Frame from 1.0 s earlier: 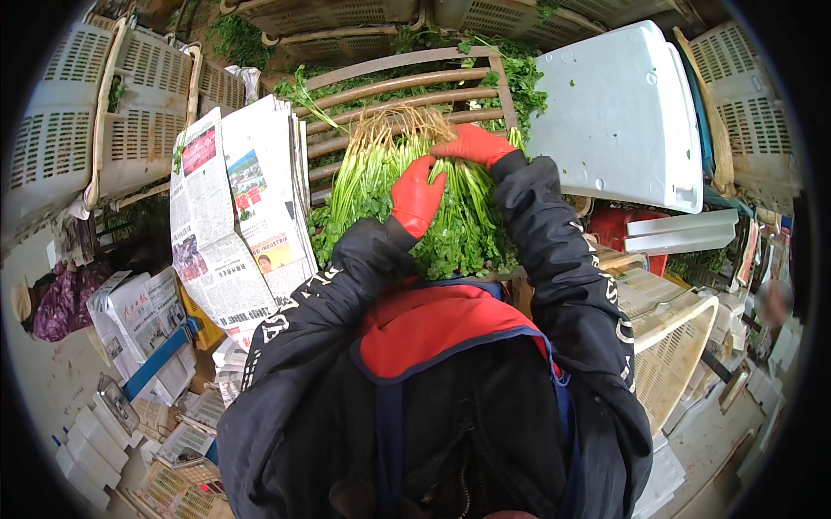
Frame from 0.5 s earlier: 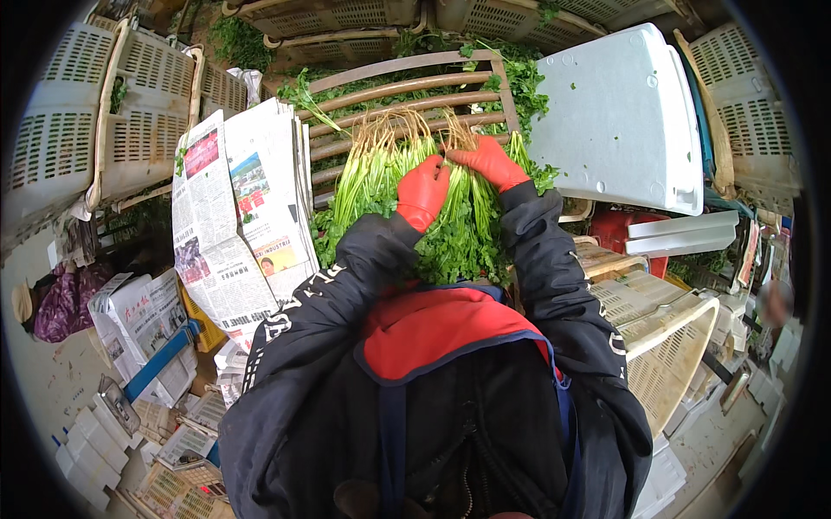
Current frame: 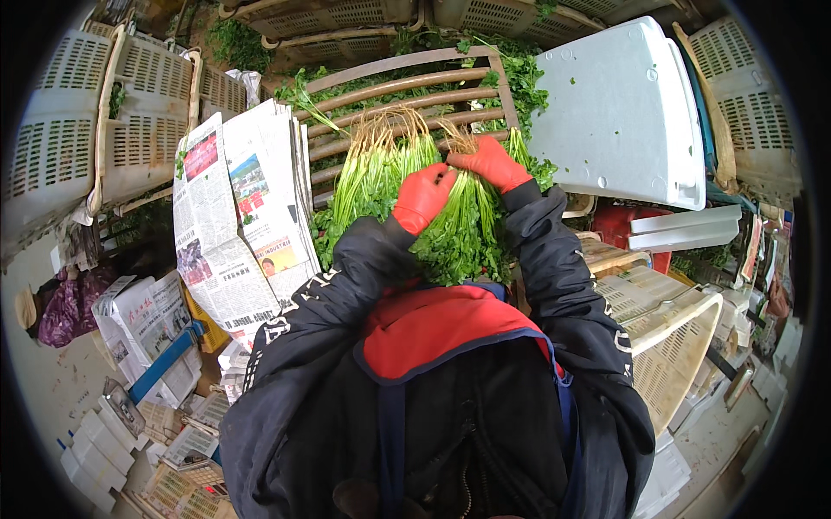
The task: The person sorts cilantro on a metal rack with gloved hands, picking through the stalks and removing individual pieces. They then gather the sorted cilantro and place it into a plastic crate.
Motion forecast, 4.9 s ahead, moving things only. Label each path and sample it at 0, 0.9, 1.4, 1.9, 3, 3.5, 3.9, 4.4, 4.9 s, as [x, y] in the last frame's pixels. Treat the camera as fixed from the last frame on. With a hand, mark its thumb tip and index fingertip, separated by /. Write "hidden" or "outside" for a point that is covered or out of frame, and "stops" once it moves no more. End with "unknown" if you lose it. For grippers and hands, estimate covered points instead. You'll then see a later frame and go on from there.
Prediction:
bunch of cilantro with roots: [467, 208] [464, 213] [446, 213] [447, 208] [460, 211] [485, 213] [467, 215] [461, 205] [459, 209]
left hand: [450, 171]/[444, 169] [433, 145]/[424, 140] [432, 131]/[425, 131] [403, 114]/[391, 101] [463, 167]/[451, 138] [468, 183]/[477, 137] [422, 170]/[400, 158] [426, 167]/[417, 149] [435, 167]/[430, 154]
right hand: [450, 157]/[450, 153] [466, 160]/[464, 161] [443, 155]/[449, 152] [449, 154]/[449, 151] [467, 153]/[473, 148] [483, 154]/[479, 145] [481, 156]/[479, 154] [453, 148]/[445, 143] [451, 156]/[446, 154]

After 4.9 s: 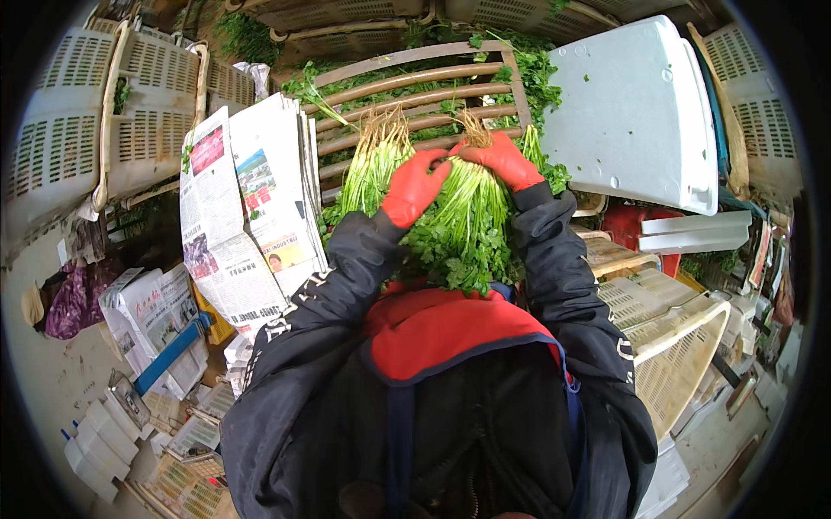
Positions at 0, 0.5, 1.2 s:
bunch of cilantro with roots: [470, 208] [511, 229] [454, 206]
left hand: [446, 164]/[441, 151] [397, 154]/[400, 154] [428, 155]/[419, 153]
right hand: [463, 153]/[458, 151] [538, 175]/[530, 183] [442, 146]/[442, 137]

